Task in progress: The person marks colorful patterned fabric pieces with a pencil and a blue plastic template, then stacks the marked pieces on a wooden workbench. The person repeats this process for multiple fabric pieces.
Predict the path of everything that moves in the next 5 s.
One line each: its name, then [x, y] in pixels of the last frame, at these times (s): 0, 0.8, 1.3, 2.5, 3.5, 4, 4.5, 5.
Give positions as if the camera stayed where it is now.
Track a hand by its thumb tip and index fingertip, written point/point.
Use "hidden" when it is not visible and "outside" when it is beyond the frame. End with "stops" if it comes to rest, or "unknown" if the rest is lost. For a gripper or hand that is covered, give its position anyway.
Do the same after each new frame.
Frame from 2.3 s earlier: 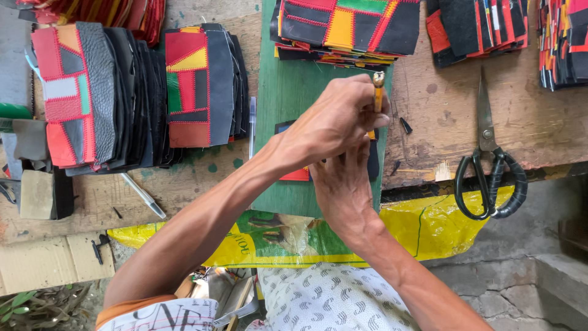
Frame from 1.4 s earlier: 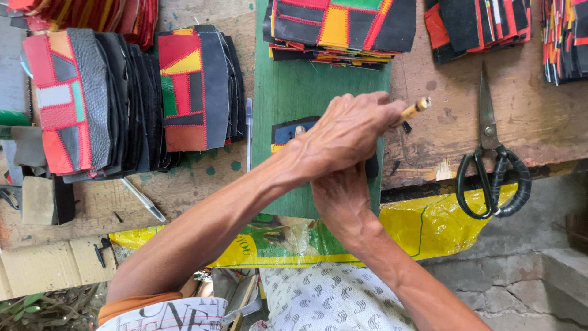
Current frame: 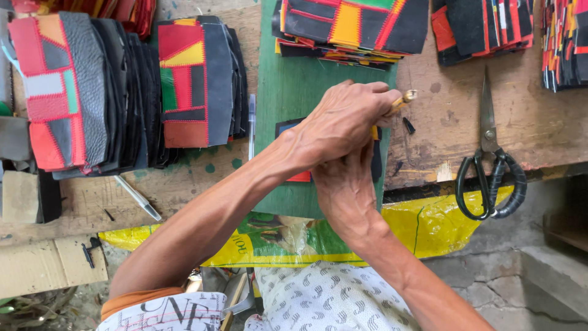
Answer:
yellow pencil: [396, 106] [293, 106] [381, 85] [266, 125] [267, 119] [292, 137] [359, 105] [368, 103]
blue plastic template with yellow end: [288, 130] [320, 133] [288, 131] [319, 136] [320, 134] [323, 134] [364, 132] [365, 135]
left hand: [384, 117]/[389, 107] [283, 127]/[288, 110] [353, 116]/[374, 104] [275, 134]/[271, 127] [281, 132]/[277, 124] [295, 141]/[289, 137] [376, 120]/[368, 111] [377, 125]/[370, 113]
right hand: [322, 172]/[312, 137] [327, 169]/[298, 132] [322, 175]/[308, 143] [327, 171]/[296, 133] [327, 174]/[306, 137] [325, 174]/[308, 139] [313, 176]/[315, 143] [314, 180]/[313, 146]

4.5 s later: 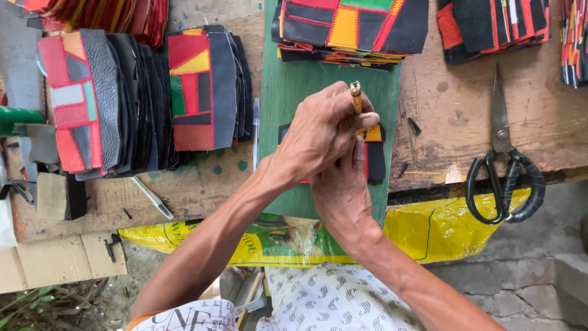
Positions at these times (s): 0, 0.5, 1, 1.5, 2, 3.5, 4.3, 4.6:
yellow pencil: [357, 106] [368, 104] [377, 118] [249, 107] [248, 128] [330, 121] [357, 127] [393, 152]
blue plastic template with yellow end: [367, 133] [369, 137] [294, 136] [318, 133] [401, 114] [402, 119] [425, 131] [412, 129]
left hand: [375, 120]/[367, 112] [377, 125]/[369, 114] [358, 145]/[369, 131] [275, 114]/[274, 110] [270, 130]/[268, 130] [349, 128]/[346, 123] [365, 136]/[358, 132] [375, 154]/[378, 147]
right hand: [318, 177]/[319, 144] [318, 181]/[317, 148] [323, 187]/[322, 162] [350, 146]/[343, 118] [401, 141]/[415, 135] [405, 148]/[420, 138] [432, 146]/[448, 142] [413, 152]/[422, 142]

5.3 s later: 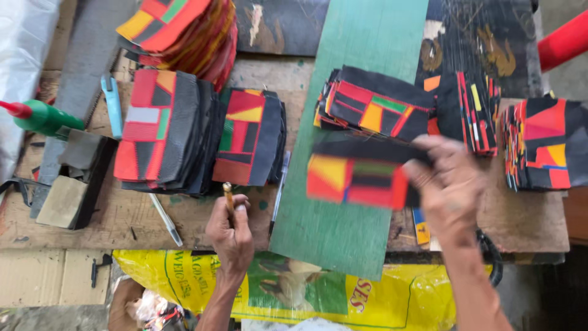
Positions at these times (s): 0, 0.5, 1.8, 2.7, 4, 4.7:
yellow pencil: [230, 202] [248, 204] [297, 209] [274, 194] [345, 176] [346, 178]
blue plastic template with yellow end: [421, 223] [421, 223] [421, 223] [421, 223] [351, 200] [352, 202]
patchwork fabric piece with green stripe and yellow wedge: [366, 173] [390, 130] stops
patchwork fabric piece with brown end and green patch: [248, 136] [248, 136] [344, 208] [345, 212] [344, 215] [341, 216]
left hand: [240, 207]/[244, 202] [246, 212]/[249, 206] [291, 209]/[289, 190] [289, 194]/[284, 185] [329, 188]/[331, 185] [333, 190]/[332, 186]
right hand: [407, 166]/[424, 145] [325, 154]/[324, 140] [354, 250]/[376, 196] [420, 232]/[441, 204] [353, 253]/[348, 222] [350, 253]/[346, 223]

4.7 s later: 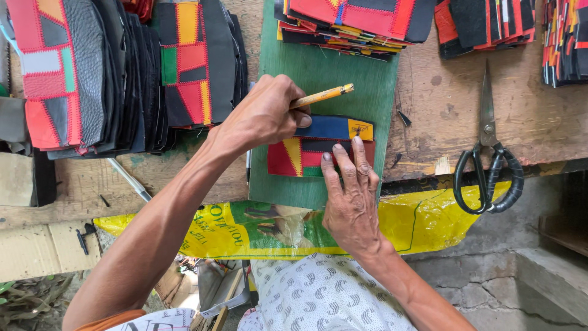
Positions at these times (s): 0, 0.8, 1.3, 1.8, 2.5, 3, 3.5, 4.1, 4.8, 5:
left hand: [303, 119]/[302, 112] [304, 119]/[302, 114] [303, 120]/[300, 115] [284, 124]/[285, 114] [284, 124]/[284, 118] [286, 125]/[284, 117] [286, 127]/[287, 118] [287, 128]/[289, 117] [284, 121]/[284, 117] [284, 119]/[284, 117]
right hand: [337, 189]/[326, 157] [337, 188]/[325, 156] [349, 176]/[339, 132] [346, 172]/[334, 137] [348, 176]/[335, 138] [376, 136]/[365, 131] [374, 134]/[366, 129] [377, 135]/[366, 132] [379, 139]/[364, 136] [382, 138]/[365, 134]

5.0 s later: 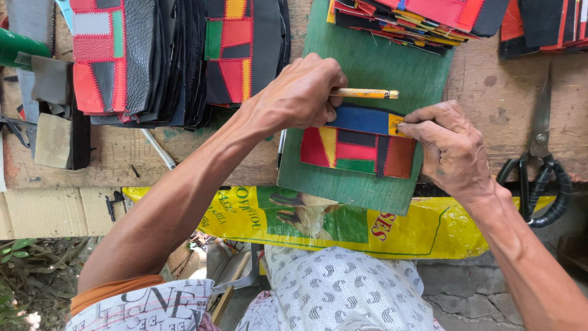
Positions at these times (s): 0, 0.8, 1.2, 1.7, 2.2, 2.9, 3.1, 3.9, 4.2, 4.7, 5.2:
yellow pencil: [360, 93] [363, 95] [358, 91] [427, 86] [459, 100] [460, 106] [460, 97] [463, 97] [373, 95] [311, 97] [426, 83]
blue plastic template with yellow end: [365, 120] [361, 117] [362, 118] [406, 129] [327, 114] [324, 114] [323, 112] [322, 114] [373, 125] [357, 123] [319, 118]
left hand: [322, 105]/[322, 102] [324, 108]/[327, 100] [333, 117]/[324, 97] [440, 105]/[434, 99] [426, 125]/[433, 116] [426, 124]/[435, 116] [423, 122]/[434, 110] [424, 116]/[447, 103] [356, 118]/[369, 98] [314, 108]/[315, 98] [404, 112]/[419, 101]
right hand: [422, 134]/[405, 128] [399, 143]/[389, 124] [360, 160]/[342, 116] [350, 164]/[350, 128] [347, 168]/[346, 133] [346, 165]/[344, 130] [347, 164]/[344, 129] [349, 169]/[345, 133] [356, 165]/[337, 130] [357, 165]/[331, 120] [348, 172]/[341, 134]

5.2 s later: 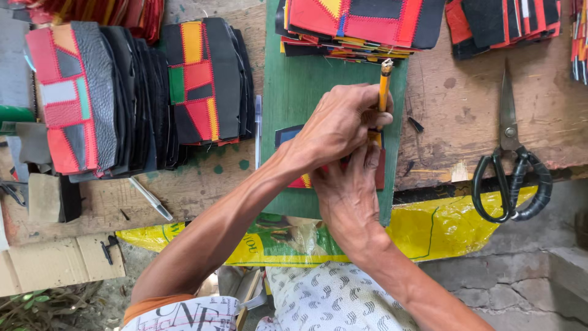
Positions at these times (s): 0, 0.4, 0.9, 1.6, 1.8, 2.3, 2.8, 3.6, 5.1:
yellow pencil: [383, 92] [338, 104] [267, 133] [278, 131] [277, 130] [282, 131] [264, 116] [294, 136] [246, 117]
blue plastic template with yellow end: [292, 136] [344, 138] [327, 139] [329, 139] [328, 137] [329, 138] [322, 135] [328, 140] [326, 139]
left hand: [368, 122]/[380, 110] [338, 124]/[338, 115] [279, 135]/[276, 127] [285, 138]/[279, 132] [282, 137]/[279, 132] [287, 142]/[279, 135] [284, 133]/[280, 127] [294, 149]/[296, 136] [276, 117]/[276, 115]
right hand: [328, 184]/[315, 149] [328, 178]/[304, 148] [332, 176]/[300, 139] [332, 175]/[300, 137] [332, 175]/[300, 138] [331, 174]/[300, 136] [329, 175]/[310, 138] [329, 178]/[311, 143] [347, 149]/[351, 126]

